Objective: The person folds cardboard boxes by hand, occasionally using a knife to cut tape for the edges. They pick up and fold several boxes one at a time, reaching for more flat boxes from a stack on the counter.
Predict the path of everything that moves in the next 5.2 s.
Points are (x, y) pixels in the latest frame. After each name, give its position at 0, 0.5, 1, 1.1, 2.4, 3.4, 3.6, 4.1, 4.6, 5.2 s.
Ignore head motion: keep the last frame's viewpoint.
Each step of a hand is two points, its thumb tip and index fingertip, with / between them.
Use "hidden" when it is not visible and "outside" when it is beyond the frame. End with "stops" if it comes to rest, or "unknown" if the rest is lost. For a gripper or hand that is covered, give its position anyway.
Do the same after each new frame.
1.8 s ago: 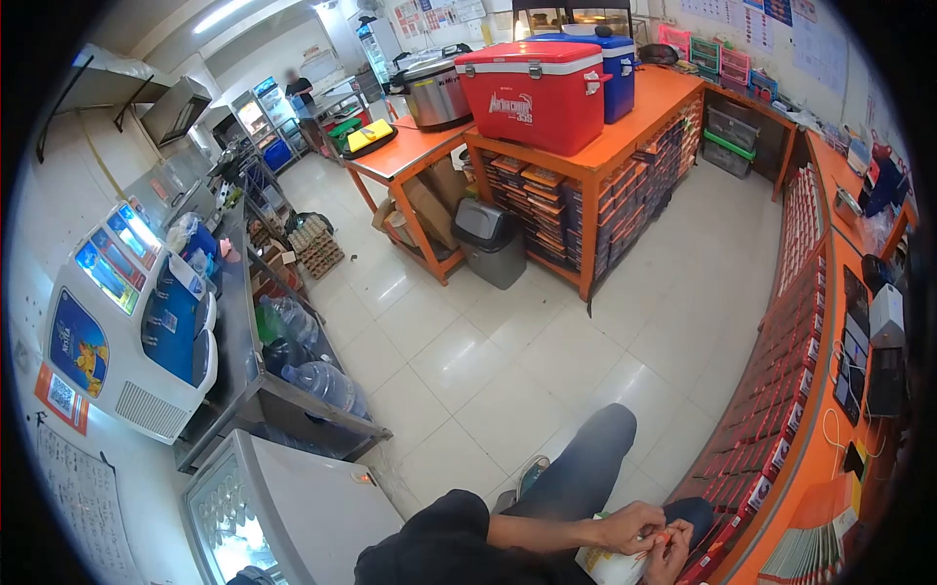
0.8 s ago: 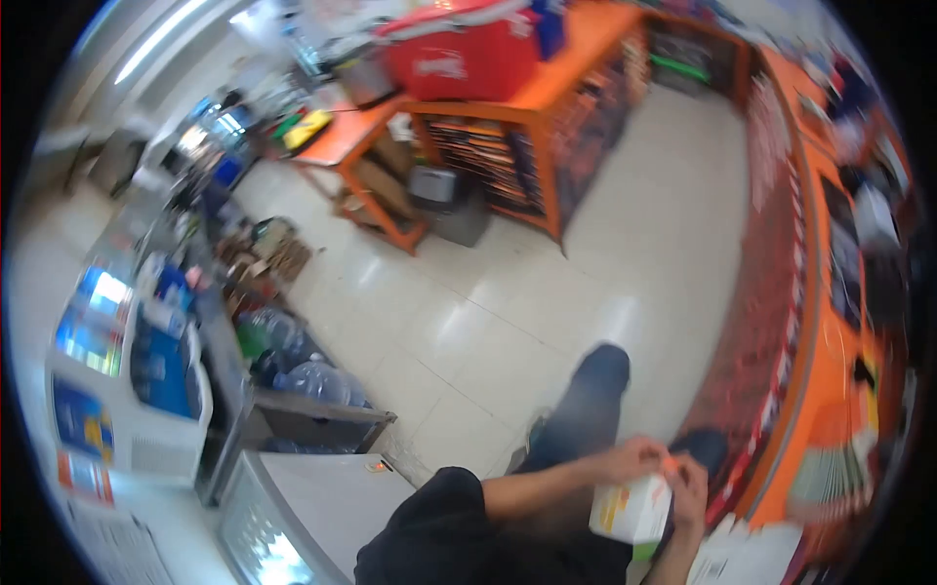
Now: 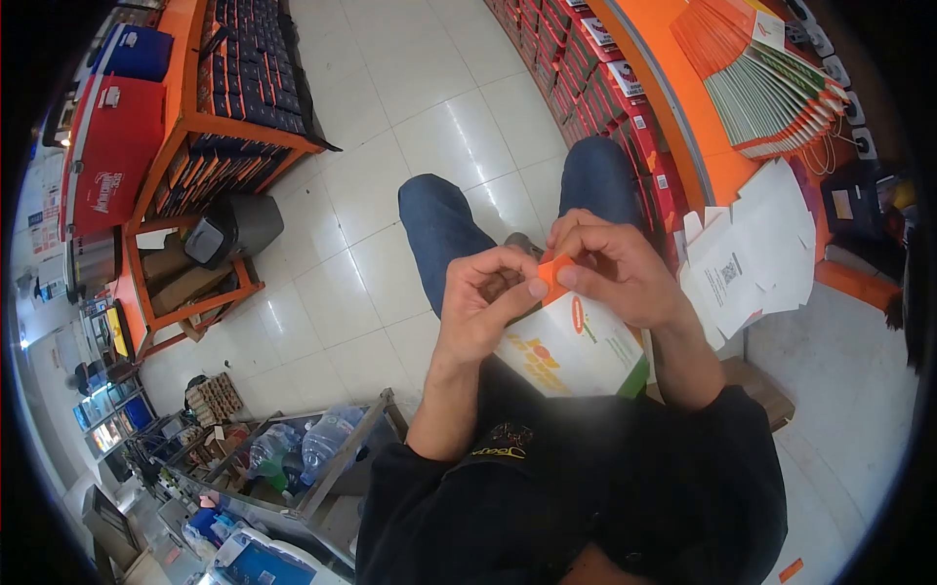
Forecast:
printed cardboard food box: (575, 345) (568, 358) (564, 364) (564, 364) (565, 357) (310, 214) (204, 294) (162, 338) (156, 358) (151, 374)
left hand: (541, 287)/(540, 281) (551, 293)/(543, 295) (553, 302)/(542, 303) (551, 302)/(542, 303) (544, 281)/(552, 281) (267, 236)/(275, 248) (214, 330)/(214, 332) (159, 319)/(159, 317) (134, 288)/(135, 283) (149, 390)/(151, 390)
right hand: (560, 279)/(556, 278) (560, 290)/(561, 290) (557, 300)/(559, 299) (557, 301)/(559, 299) (555, 281)/(562, 281) (277, 235)/(281, 227) (207, 334)/(206, 324) (183, 292)/(190, 279) (129, 315)/(132, 308) (130, 338)/(131, 334)

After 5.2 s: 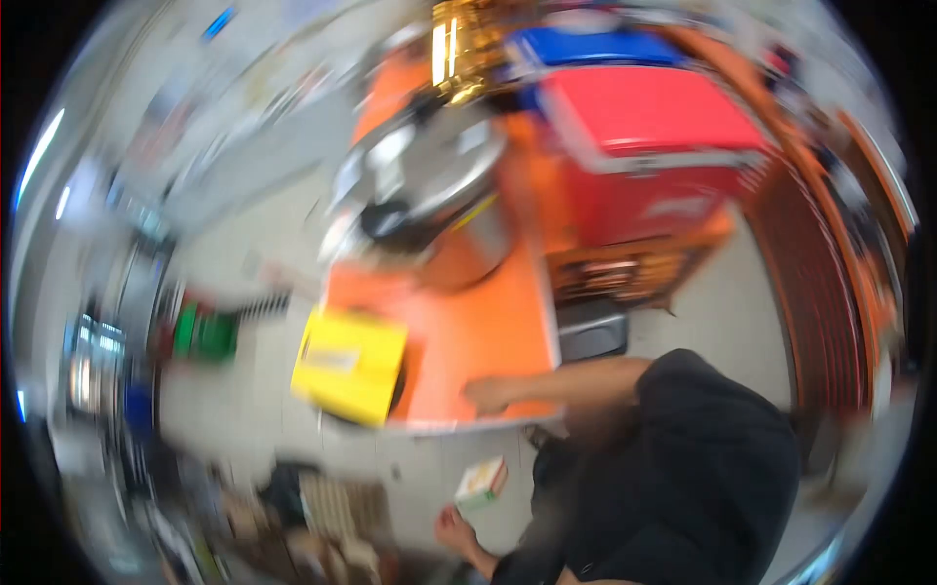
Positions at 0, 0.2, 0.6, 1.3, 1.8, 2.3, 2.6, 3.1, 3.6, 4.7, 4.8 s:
printed cardboard food box: (480, 483) (456, 507) (459, 532) (342, 461) (339, 434) (341, 435) (343, 429) (346, 462) (399, 470) (743, 302) (774, 307)
yellow-handled knife: (340, 360) (340, 360) (334, 366) (405, 428) (410, 408) (408, 410) (407, 410) (411, 394) (352, 390) (528, 390) (528, 390)
left hand: (453, 508)/(449, 508) (458, 536)/(456, 536) (451, 552)/(447, 552) (343, 491)/(341, 487) (339, 462)/(325, 455) (343, 461)/(325, 456) (342, 459)/(320, 455) (342, 482)/(320, 481) (390, 499)/(376, 497) (752, 343)/(759, 344) (784, 344)/(788, 347)
right hand: (483, 411)/(485, 404) (444, 404)/(435, 380) (372, 379)/(366, 364) (483, 387)/(443, 386) (502, 364)/(461, 362) (505, 367)/(462, 364) (507, 369)/(464, 367) (493, 366)/(458, 357) (400, 391)/(383, 374) (751, 347)/(763, 328) (782, 346)/(791, 331)

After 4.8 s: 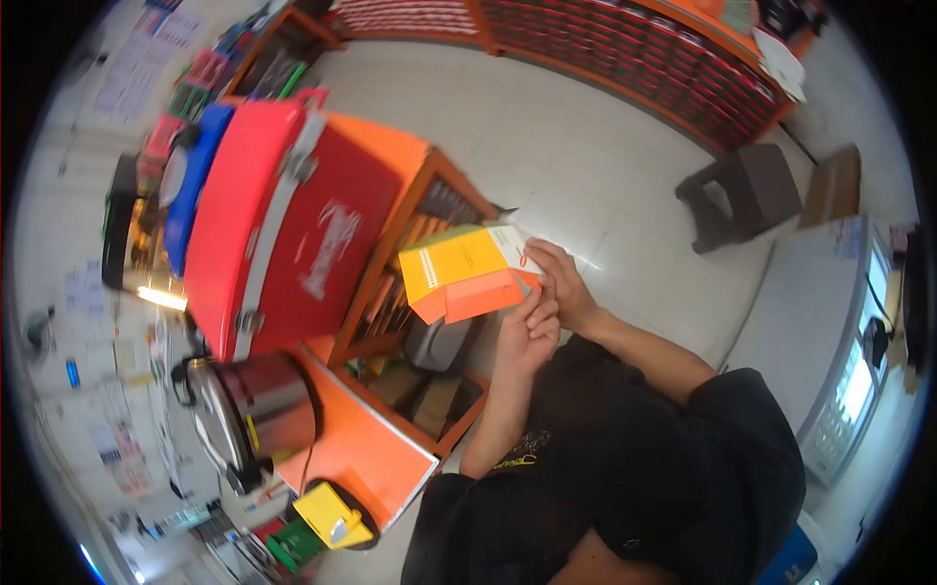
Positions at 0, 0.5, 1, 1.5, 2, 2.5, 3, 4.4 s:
printed cardboard food box: (466, 271) (644, 95) (687, 31) (699, 25) (712, 79) (744, 117) (733, 99) (707, 66)
left hand: (525, 289)/(535, 284) (673, 122)/(663, 112) (708, 56)/(706, 52) (698, 29)/(696, 31) (704, 68)/(704, 70) (742, 109)/(738, 113) (729, 92)/(725, 92) (707, 60)/(703, 58)
right hand: (531, 285)/(530, 252) (659, 140)/(667, 112) (709, 48)/(709, 53) (702, 10)/(700, 11) (703, 56)/(701, 59) (743, 101)/(742, 103) (726, 81)/(725, 82) (711, 53)/(708, 51)

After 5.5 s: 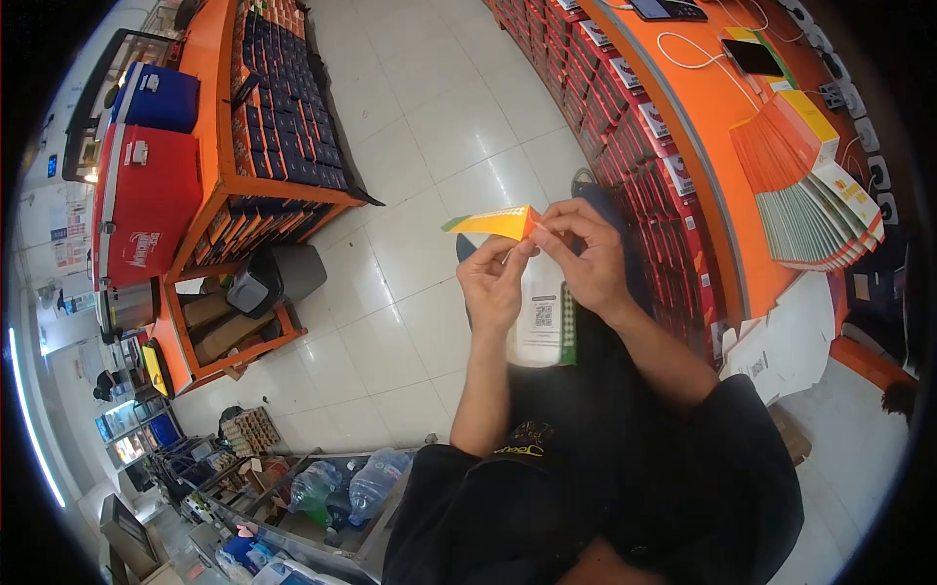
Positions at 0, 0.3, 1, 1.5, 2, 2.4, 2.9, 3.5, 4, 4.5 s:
printed cardboard food box: (531, 285) (545, 304) (517, 278) (516, 279) (503, 263) (499, 250) (494, 233) (503, 278) (503, 299) (500, 305)
left hand: (527, 244)/(525, 239) (532, 249)/(535, 243) (536, 248)/(530, 234) (508, 249)/(524, 241) (494, 264)/(500, 255) (518, 302)/(506, 261) (516, 323)/(509, 314) (546, 339)/(545, 324) (546, 320)/(547, 320) (550, 319)/(555, 317)
right hand: (541, 238)/(544, 230) (547, 242)/(549, 238) (555, 250)/(553, 241) (559, 284)/(562, 272) (705, 152)/(741, 96) unknown

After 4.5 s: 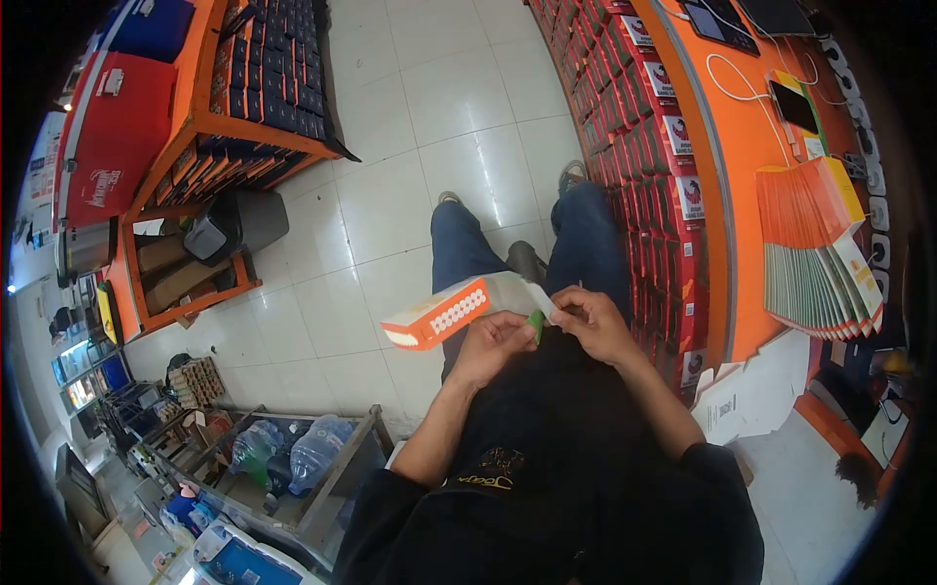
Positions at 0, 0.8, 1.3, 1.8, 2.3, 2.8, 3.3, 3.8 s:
printed cardboard food box: (476, 304) (506, 256) (487, 269) (490, 288) (488, 288) (485, 285) (491, 298) (491, 273)
left hand: (530, 329)/(534, 326) (528, 284)/(527, 264) (533, 309)/(538, 304) (545, 308)/(551, 304) (546, 306)/(551, 303) (551, 309)/(551, 300) (551, 324)/(554, 294) (515, 263)/(514, 257)
right hand: (552, 315)/(551, 314) (562, 301)/(565, 299) (563, 302)/(559, 299) (566, 299)/(562, 299) (561, 299)/(563, 297) (567, 304)/(567, 300) (569, 308)/(573, 300) (554, 292)/(551, 280)

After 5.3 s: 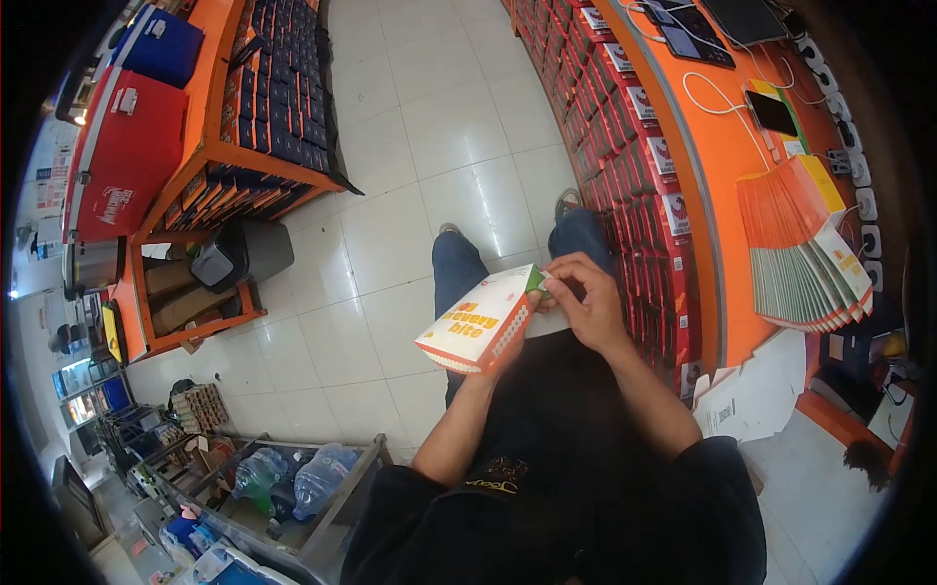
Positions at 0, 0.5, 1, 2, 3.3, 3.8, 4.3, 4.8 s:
printed cardboard food box: (486, 317) (483, 325) (479, 320) (531, 331) (586, 278) (653, 246) (671, 306) (777, 179)
left hand: (539, 294)/(542, 285) (506, 307)/(522, 290) (507, 316)/(509, 289) (526, 286)/(516, 255) (553, 267)/(562, 258) (613, 257)/(612, 242) (635, 313)/(627, 300) (782, 226)/(760, 177)
right hand: (554, 282)/(551, 278) (544, 290)/(545, 286) (549, 303)/(546, 299) (564, 336)/(561, 298) (621, 275)/(608, 282) (678, 288)/(674, 269) (714, 350)/(702, 334) (831, 337)/(852, 317)

